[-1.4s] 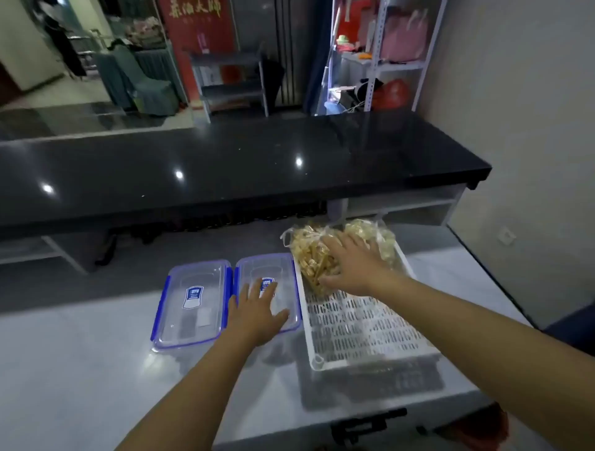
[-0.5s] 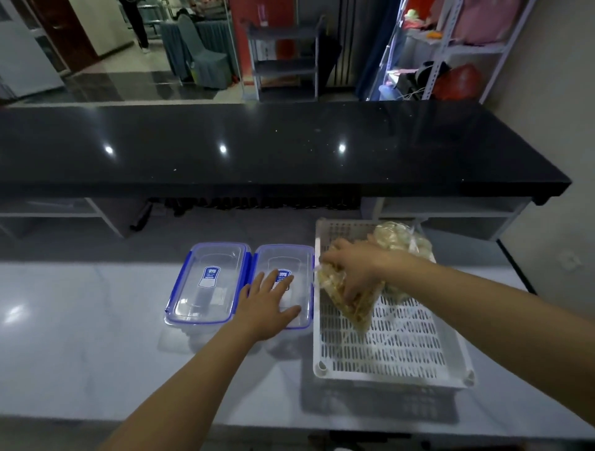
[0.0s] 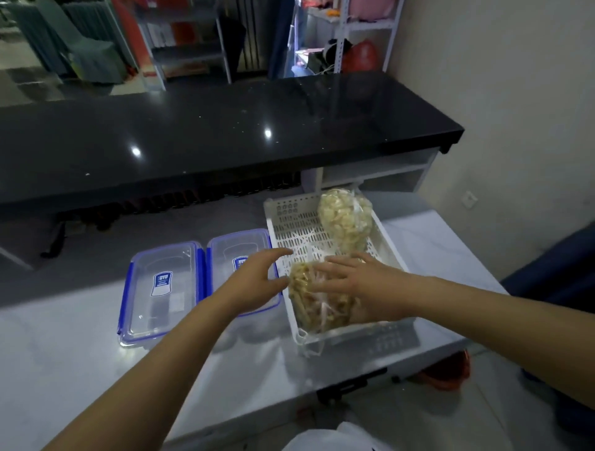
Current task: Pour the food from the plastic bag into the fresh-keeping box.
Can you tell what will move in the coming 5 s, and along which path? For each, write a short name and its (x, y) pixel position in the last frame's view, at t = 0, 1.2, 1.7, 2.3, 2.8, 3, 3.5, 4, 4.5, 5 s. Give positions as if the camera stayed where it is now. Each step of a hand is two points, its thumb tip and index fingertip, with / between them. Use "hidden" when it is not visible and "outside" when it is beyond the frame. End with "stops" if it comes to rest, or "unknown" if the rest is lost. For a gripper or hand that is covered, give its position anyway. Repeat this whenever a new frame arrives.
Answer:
plastic bag of yellow food sticks: (319, 299) (336, 300) (331, 303) (350, 297) (354, 301) (352, 303) (350, 299) (347, 288) (349, 274) (361, 256)
left hand: (287, 276)/(289, 247) (321, 296)/(320, 253) (327, 313)/(322, 300) (328, 284)/(326, 285) (328, 297)/(320, 284) (337, 289)/(326, 269) (330, 274)/(330, 267) (328, 274)/(314, 250) (305, 240)/(308, 215) (320, 266)/(307, 212)
right hand: (347, 315)/(306, 282) (344, 278)/(331, 267) (341, 315)/(325, 295) (350, 283)/(351, 282) (362, 284)/(354, 272) (350, 289)/(344, 279) (354, 277)/(357, 276) (374, 286)/(373, 258) (414, 246)/(412, 241) (430, 211)/(414, 196)

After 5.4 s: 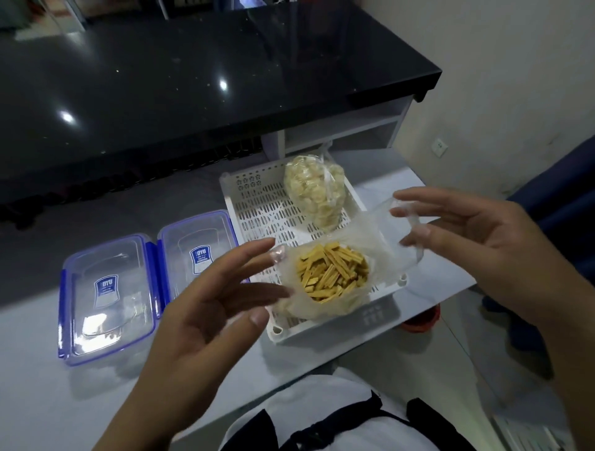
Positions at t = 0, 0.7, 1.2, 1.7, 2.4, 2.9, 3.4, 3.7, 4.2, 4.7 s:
plastic bag of pale food chunks: (314, 189) (314, 189) (316, 188) (296, 214) (301, 224) (299, 223) (299, 224) (298, 222) (296, 219) (299, 212)
left hand: (260, 309)/(267, 244) (269, 245)/(265, 202) (311, 165)/(302, 149) (301, 204)/(283, 177) (303, 203)/(295, 193) (298, 207)/(294, 201) (282, 193)/(279, 197) (273, 198)/(268, 185) (272, 185)/(274, 182) (223, 163)/(232, 157)
right hand: (421, 229)/(397, 195) (387, 219)/(396, 196) (312, 183)/(329, 159) (312, 219)/(295, 184) (306, 203)/(304, 203) (312, 199)/(302, 190) (312, 195)/(314, 198) (321, 185)/(311, 178) (316, 183)/(312, 181) (332, 159)/(338, 158)

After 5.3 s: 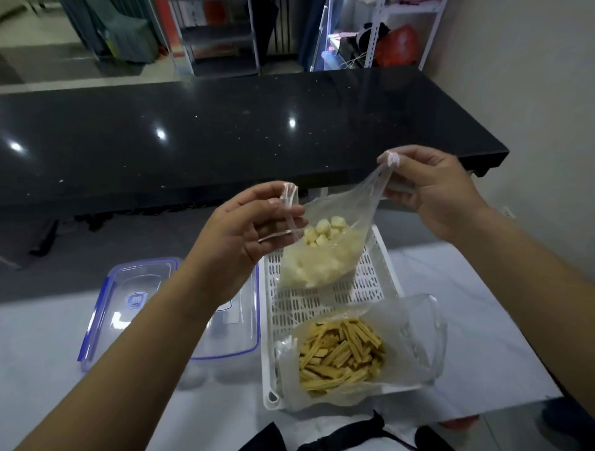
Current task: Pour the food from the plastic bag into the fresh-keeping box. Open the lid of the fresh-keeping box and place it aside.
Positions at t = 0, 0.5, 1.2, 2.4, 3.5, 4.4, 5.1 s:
plastic bag of pale food chunks: (323, 248) (314, 261) stops
clear box with blue latches: (130, 309) (130, 309) (130, 309) (130, 309) (71, 352) outside (1, 400)
clear blue-rimmed lid: (133, 302) (133, 302) (133, 302) (133, 302) (71, 339) outside outside
left hand: (276, 208)/(291, 194) (288, 225)/(282, 189) (228, 349)/(194, 301) outside/(10, 400) (30, 363)/(43, 331) outside outside
right hand: (385, 162)/(379, 163) (376, 199)/(374, 178) (319, 333)/(255, 252) (84, 440)/(114, 375) (54, 396)/(90, 342) (21, 390)/(43, 366) (56, 401)/(67, 375)

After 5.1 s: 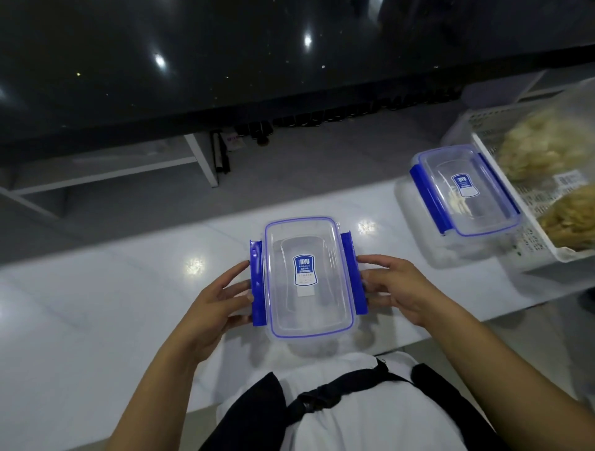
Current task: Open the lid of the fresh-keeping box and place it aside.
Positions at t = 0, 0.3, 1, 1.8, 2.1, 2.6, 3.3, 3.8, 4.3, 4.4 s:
clear box with blue latches: (464, 202) (464, 202) (464, 202) (464, 202) (464, 202) (464, 202) (444, 222) (421, 248) (411, 244) (411, 244)
clear blue-rimmed lid: (306, 276) (306, 276) (263, 266) (162, 299) stops
clear blue-rimmed lid: (466, 189) (466, 189) (466, 189) (466, 189) (466, 189) (466, 189) (457, 209) (441, 236) (448, 235) (448, 235)
left hand: (254, 295)/(253, 263) (258, 269)/(256, 249) (224, 260)/(220, 245) (164, 320)/(136, 291) (231, 262)/(207, 221) (417, 244)/(424, 199) (415, 219)/(412, 185) (400, 235)/(406, 197) (379, 215)/(389, 185) (399, 207)/(400, 183)
right hand: (361, 280)/(353, 262) (355, 250)/(349, 243) (305, 214)/(296, 216) (195, 312)/(172, 271) (278, 244)/(273, 200) (458, 248)/(469, 211) (476, 265)/(453, 237) (453, 281)/(447, 233) (459, 277)/(449, 232) (450, 275)/(445, 233)

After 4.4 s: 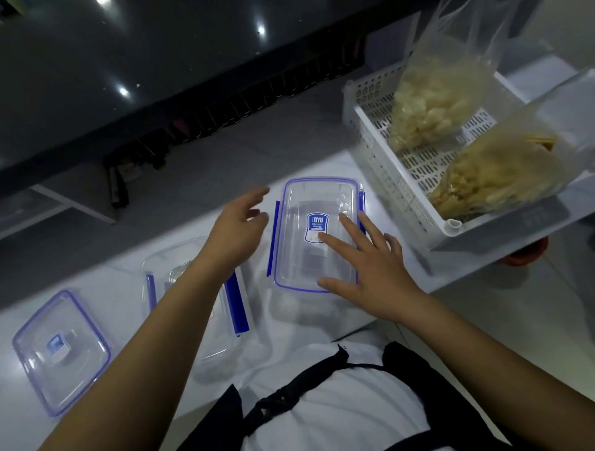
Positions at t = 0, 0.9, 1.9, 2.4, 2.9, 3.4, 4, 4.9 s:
clear blue-rimmed lid: (316, 233) (320, 221) (149, 249) outside outside (0, 409) stops
left hand: (266, 212)/(267, 185) (296, 206)/(291, 180) (116, 270)/(110, 248) outside outside (12, 384)/outside (205, 383)/(177, 309) (304, 293)/(268, 225)
right hand: (319, 278)/(320, 230) (305, 292)/(311, 225) (190, 291)/(164, 275) (119, 366)/(112, 318) (126, 371)/(126, 326) (123, 372)/(128, 322) (234, 356)/(267, 303) (375, 284)/(383, 226)

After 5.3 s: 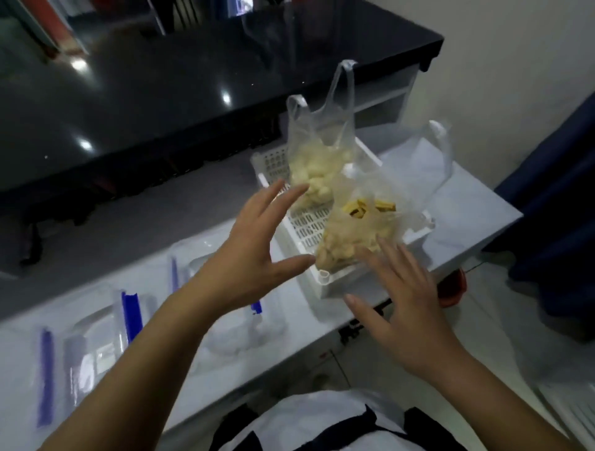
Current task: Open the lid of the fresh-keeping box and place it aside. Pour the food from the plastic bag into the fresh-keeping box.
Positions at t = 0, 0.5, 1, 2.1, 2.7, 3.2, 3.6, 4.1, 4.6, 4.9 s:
plastic bag of yellow food sticks: (363, 226) (363, 226) (363, 223) (244, 184) (274, 257) (291, 273) (287, 271) (285, 266) (280, 261) (270, 258)
left hand: (315, 261)/(303, 183) (373, 186)/(451, 111) (411, 150)/(414, 159) outside (85, 199)/(87, 179) (139, 255)/(147, 249) (146, 269)/(155, 264) (152, 276)/(160, 269) (150, 280)/(157, 276) (154, 282)/(158, 277)
right hand: (347, 296)/(351, 244) (403, 293)/(418, 244) (394, 291)/(413, 246) (276, 175)/(220, 195) (282, 257)/(278, 255) (284, 271)/(284, 259) (278, 264)/(278, 246) (269, 256)/(267, 237) (264, 249)/(266, 230) (259, 244)/(259, 220)

